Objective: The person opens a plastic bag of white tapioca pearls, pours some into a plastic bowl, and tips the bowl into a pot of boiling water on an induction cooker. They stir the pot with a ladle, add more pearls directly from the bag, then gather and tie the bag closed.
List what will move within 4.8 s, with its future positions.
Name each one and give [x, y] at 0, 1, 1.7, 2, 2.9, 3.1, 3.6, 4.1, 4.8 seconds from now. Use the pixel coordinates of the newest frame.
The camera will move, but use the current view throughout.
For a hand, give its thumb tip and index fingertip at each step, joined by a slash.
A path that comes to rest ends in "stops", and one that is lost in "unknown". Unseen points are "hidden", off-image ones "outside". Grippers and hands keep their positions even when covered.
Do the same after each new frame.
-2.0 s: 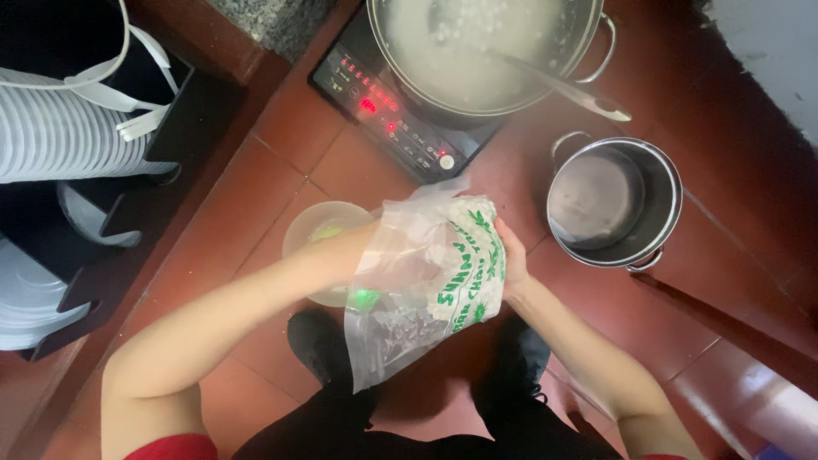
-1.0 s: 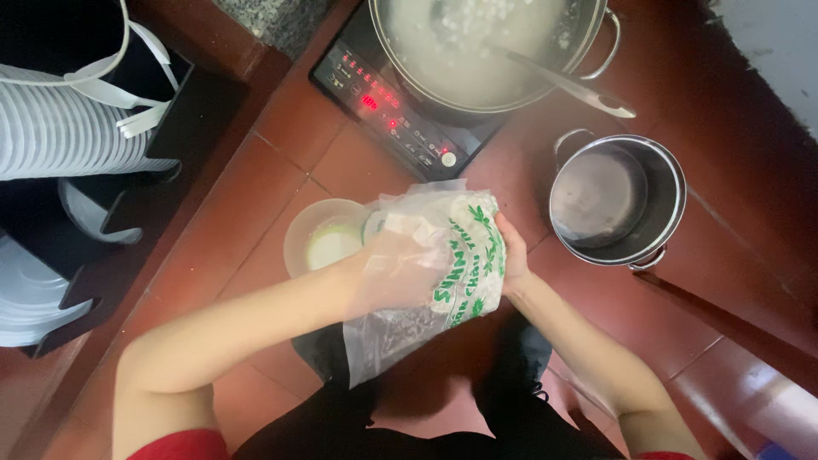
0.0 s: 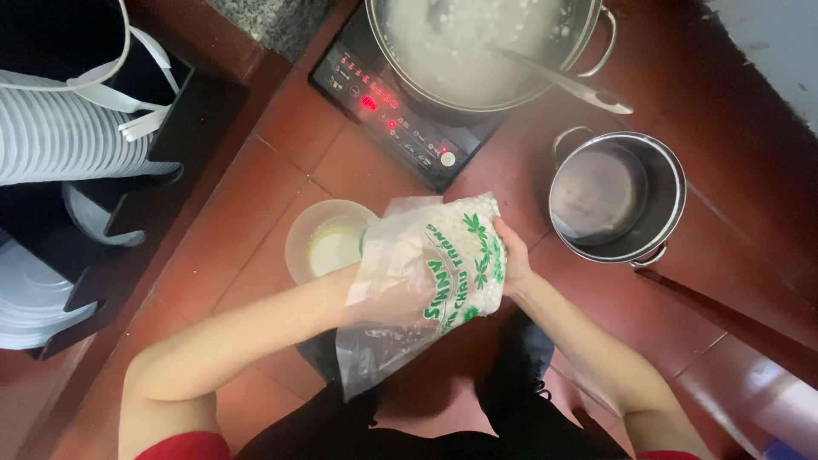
plastic bag of tapioca pearls with green print: [428, 275] [431, 276] [440, 272] [438, 271] [418, 265] [419, 266] [426, 265] [441, 256] [255, 135]
left hand: [432, 308]/[455, 278] [425, 315]/[433, 260] [452, 276]/[459, 255] [454, 268]/[465, 247] [440, 286]/[459, 268] [432, 289]/[448, 267] [415, 235]/[441, 238] [421, 260]/[447, 230] [286, 202]/[280, 188]
right hand: [489, 203]/[441, 205] [495, 206]/[446, 204] [503, 204]/[450, 204] [503, 205]/[451, 203] [480, 194]/[429, 197] [484, 199]/[429, 204] [488, 200]/[441, 201] [500, 193]/[447, 188] [351, 183]/[342, 166]

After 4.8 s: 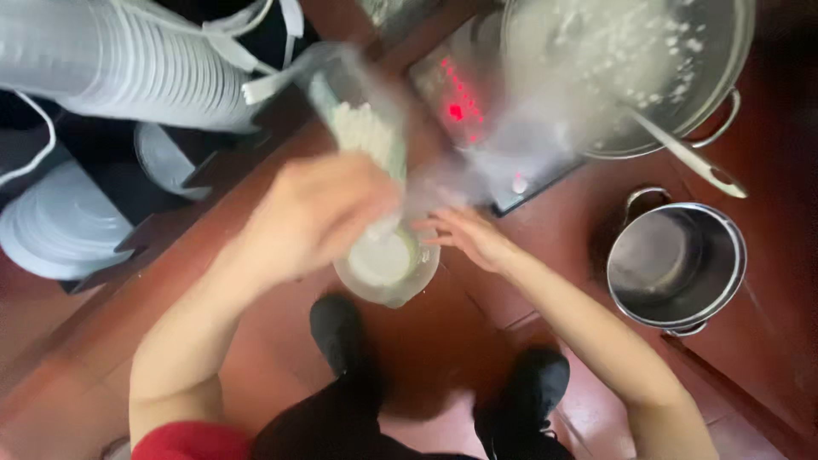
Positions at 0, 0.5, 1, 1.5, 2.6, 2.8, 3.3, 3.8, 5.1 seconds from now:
plastic bag of tapioca pearls with green print: [364, 138] [355, 110] [449, 193] [518, 240] [514, 316] [498, 308] [501, 314] [504, 307] [492, 259]
translucent plastic bowl: [387, 256] [393, 230] [408, 214] stops
left hand: [374, 211]/[375, 197] [382, 171]/[378, 148] [386, 209]/[354, 95] [449, 272]/[448, 263] [456, 129]/[462, 116] outside unknown
right hand: [423, 197]/[406, 172] [358, 153]/[356, 133] [549, 185]/[528, 197] [581, 231]/[557, 200] [507, 320]/[503, 317] [510, 312]/[493, 323] [513, 304]/[502, 328] [498, 316]/[489, 301] [674, 214]/[722, 185]

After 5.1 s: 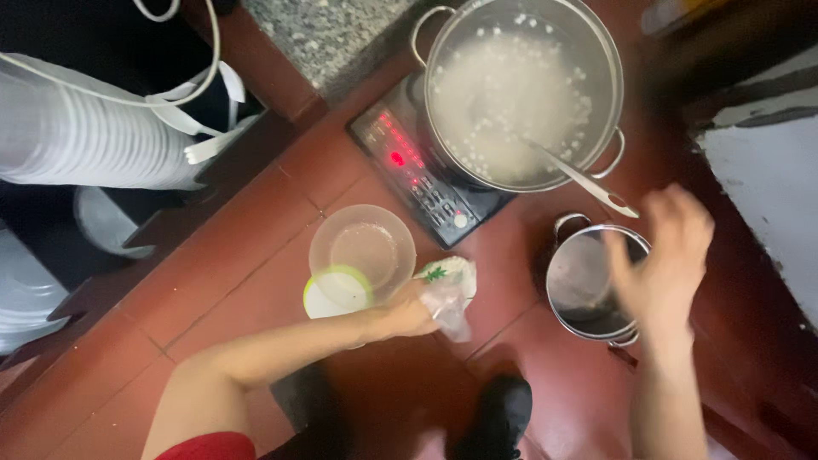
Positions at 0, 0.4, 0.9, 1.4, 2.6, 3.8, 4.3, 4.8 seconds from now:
metal ladle: [575, 175] [563, 169] [590, 125] [540, 190] [529, 135] [579, 123] [526, 183] [550, 114]
left hand: [459, 312]/[470, 298] [451, 325]/[464, 314] [451, 321]/[462, 310] [449, 326]/[462, 313] [442, 333]/[456, 315] [439, 335]/[454, 316] stops
right hand: [592, 235]/[624, 207] [567, 192]/[574, 186] [608, 179]/[599, 130] [602, 254]/[576, 214] [560, 187]/[558, 166] [597, 188]/[598, 164] [569, 232]/[569, 222] [566, 179]/[567, 180]

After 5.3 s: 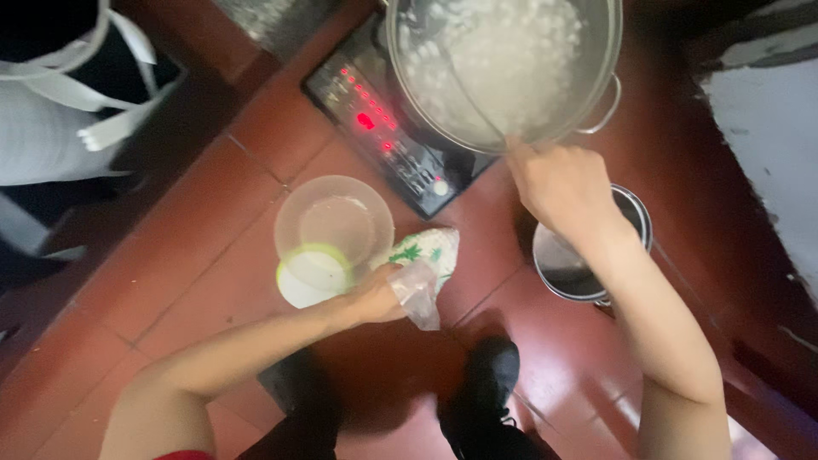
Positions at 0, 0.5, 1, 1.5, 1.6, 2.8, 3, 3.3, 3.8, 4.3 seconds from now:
plastic bag of tapioca pearls with green print: [423, 266] [419, 276] [417, 275] [419, 272] [419, 271] [493, 255] [502, 248] [500, 267] [517, 284] [524, 297]
metal ladle: [473, 102] [516, 137] [528, 66] hidden hidden [416, 46] stops
left hand: [428, 294]/[434, 290] [417, 312]/[428, 295] [414, 319]/[427, 295] [424, 303]/[430, 294] [425, 300]/[429, 294] [502, 283]/[537, 250] [548, 290]/[581, 216] [504, 296]/[535, 190] [511, 310]/[533, 231] [507, 323]/[546, 313]
right hand: [518, 159]/[518, 146] [544, 184]/[538, 161] [544, 105]/[542, 79] [602, 209]/[605, 212] [587, 221]/[592, 221] [468, 280]/[473, 227] [483, 258]/[493, 226] [560, 261]/[540, 278] [604, 238]/[585, 280] [576, 276]/[569, 295]

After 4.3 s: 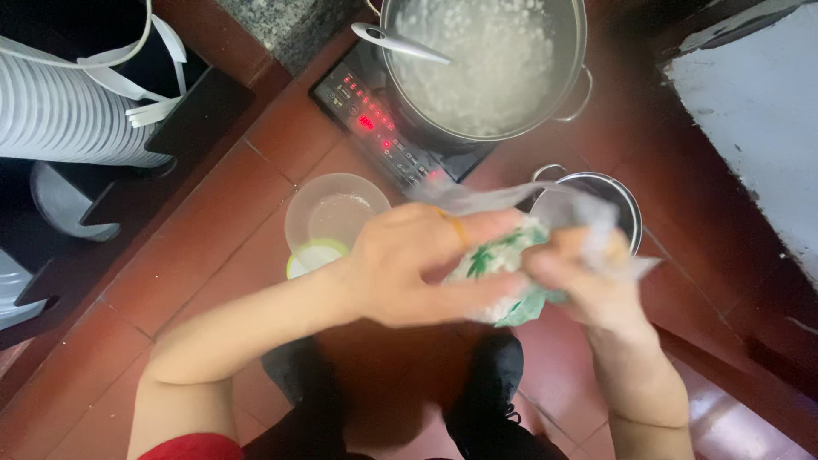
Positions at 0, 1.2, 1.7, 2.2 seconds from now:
plastic bag of tapioca pearls with green print: [511, 266] [513, 286] [535, 260] [562, 303]
left hand: [492, 283]/[522, 261] [469, 289]/[502, 232] [479, 255]/[503, 188] [497, 256]/[517, 242]
right hand: [563, 251]/[560, 273] [575, 256]/[556, 290] [745, 201]/[707, 266] [767, 216]/[710, 275]

